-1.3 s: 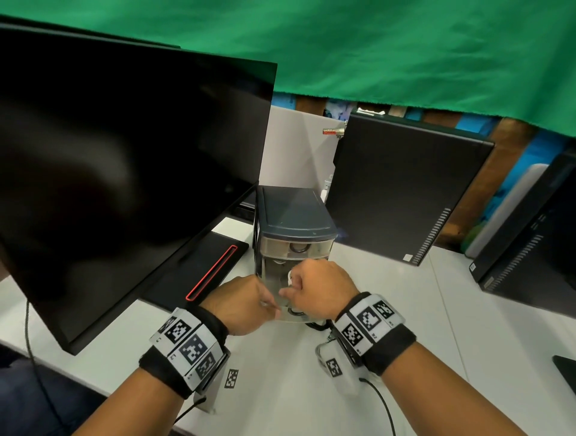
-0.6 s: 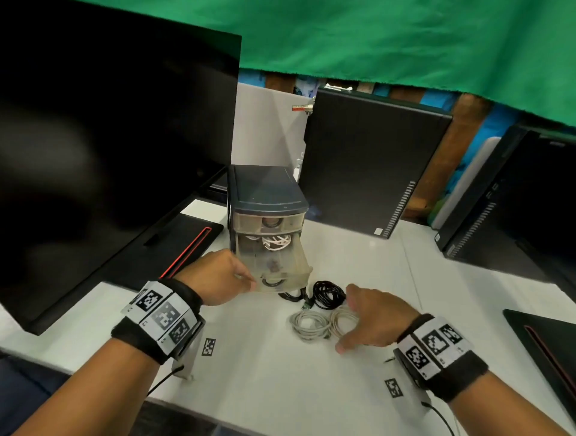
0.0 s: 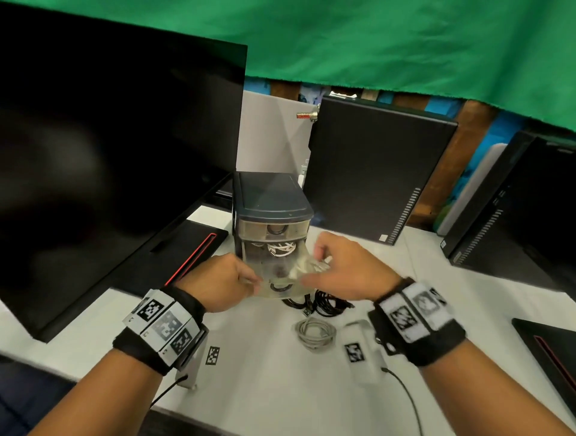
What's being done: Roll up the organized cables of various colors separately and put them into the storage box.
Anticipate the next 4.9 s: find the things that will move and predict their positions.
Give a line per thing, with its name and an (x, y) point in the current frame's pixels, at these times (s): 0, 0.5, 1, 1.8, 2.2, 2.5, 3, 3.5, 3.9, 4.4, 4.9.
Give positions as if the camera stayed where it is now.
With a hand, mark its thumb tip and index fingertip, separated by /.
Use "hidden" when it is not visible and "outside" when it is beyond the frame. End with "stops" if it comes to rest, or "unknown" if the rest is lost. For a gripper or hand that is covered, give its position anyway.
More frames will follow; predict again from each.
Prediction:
translucent middle drawer: (275, 269) (281, 252) stops
translucent bottom drawer: hidden hidden (275, 269) (273, 268) (282, 280) (275, 281) (268, 298) (268, 301) (269, 303) (270, 301) (271, 296)
cream coiled cable: (311, 265) (268, 262) hidden hidden hidden hidden hidden hidden hidden hidden hidden
tightly coiled black cable: (331, 304) (331, 304) (331, 304) (343, 301) (350, 293) (321, 281) (282, 276) (276, 281) (271, 284) (272, 288) (278, 267)
left hand: (257, 285)/(268, 284) (284, 311)/(272, 322) (278, 284)/(276, 266) (281, 294)/(276, 269) (271, 276)/(274, 269) (257, 272)/(254, 282) (262, 297)/(253, 257) (263, 295)/(254, 257) (269, 295)/(255, 258) (267, 294)/(255, 257) (264, 297)/(254, 258)
right hand: (296, 279)/(317, 264) (281, 246)/(293, 257) (322, 283)/(326, 272) (336, 313)/(336, 290) (340, 304)/(341, 287) (310, 296)/(308, 273) (276, 290)/(275, 268) (261, 286)/(270, 280) (258, 274)/(262, 275) (261, 265)/(265, 270) (277, 277)/(283, 278)

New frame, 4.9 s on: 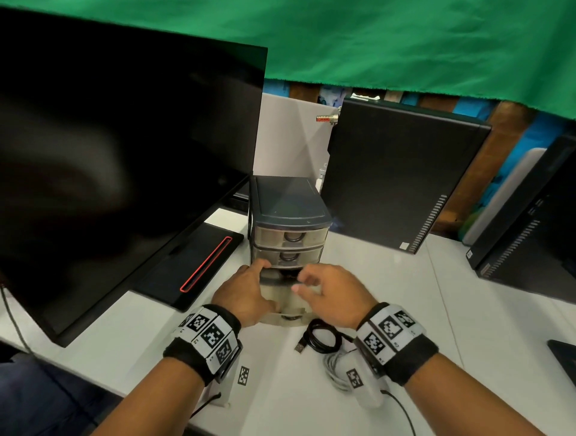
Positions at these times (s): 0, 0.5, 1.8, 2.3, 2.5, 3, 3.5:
translucent bottom drawer: (286, 303) (291, 300) (305, 299) (305, 298) (303, 297) (292, 307) (292, 301)
grey-white coiled cable: (337, 369) (337, 369) (350, 373) (347, 373) (343, 371) (311, 282) (299, 294)
looped black USB cable: (322, 337) (327, 328) (304, 302) (281, 277) (282, 278) (282, 281) (272, 280)
left hand: (279, 304)/(270, 263) (279, 305)/(269, 262) (313, 306)/(290, 303) (317, 313)/(299, 300) (314, 320)/(300, 288) (287, 302)/(278, 285) (273, 325)/(256, 336)
right hand: (293, 285)/(299, 285) (328, 346)/(336, 322) (333, 359)/(341, 336) (334, 409)/(330, 357) (337, 392)/(335, 360) (301, 297)/(311, 280) (306, 320)/(332, 307)

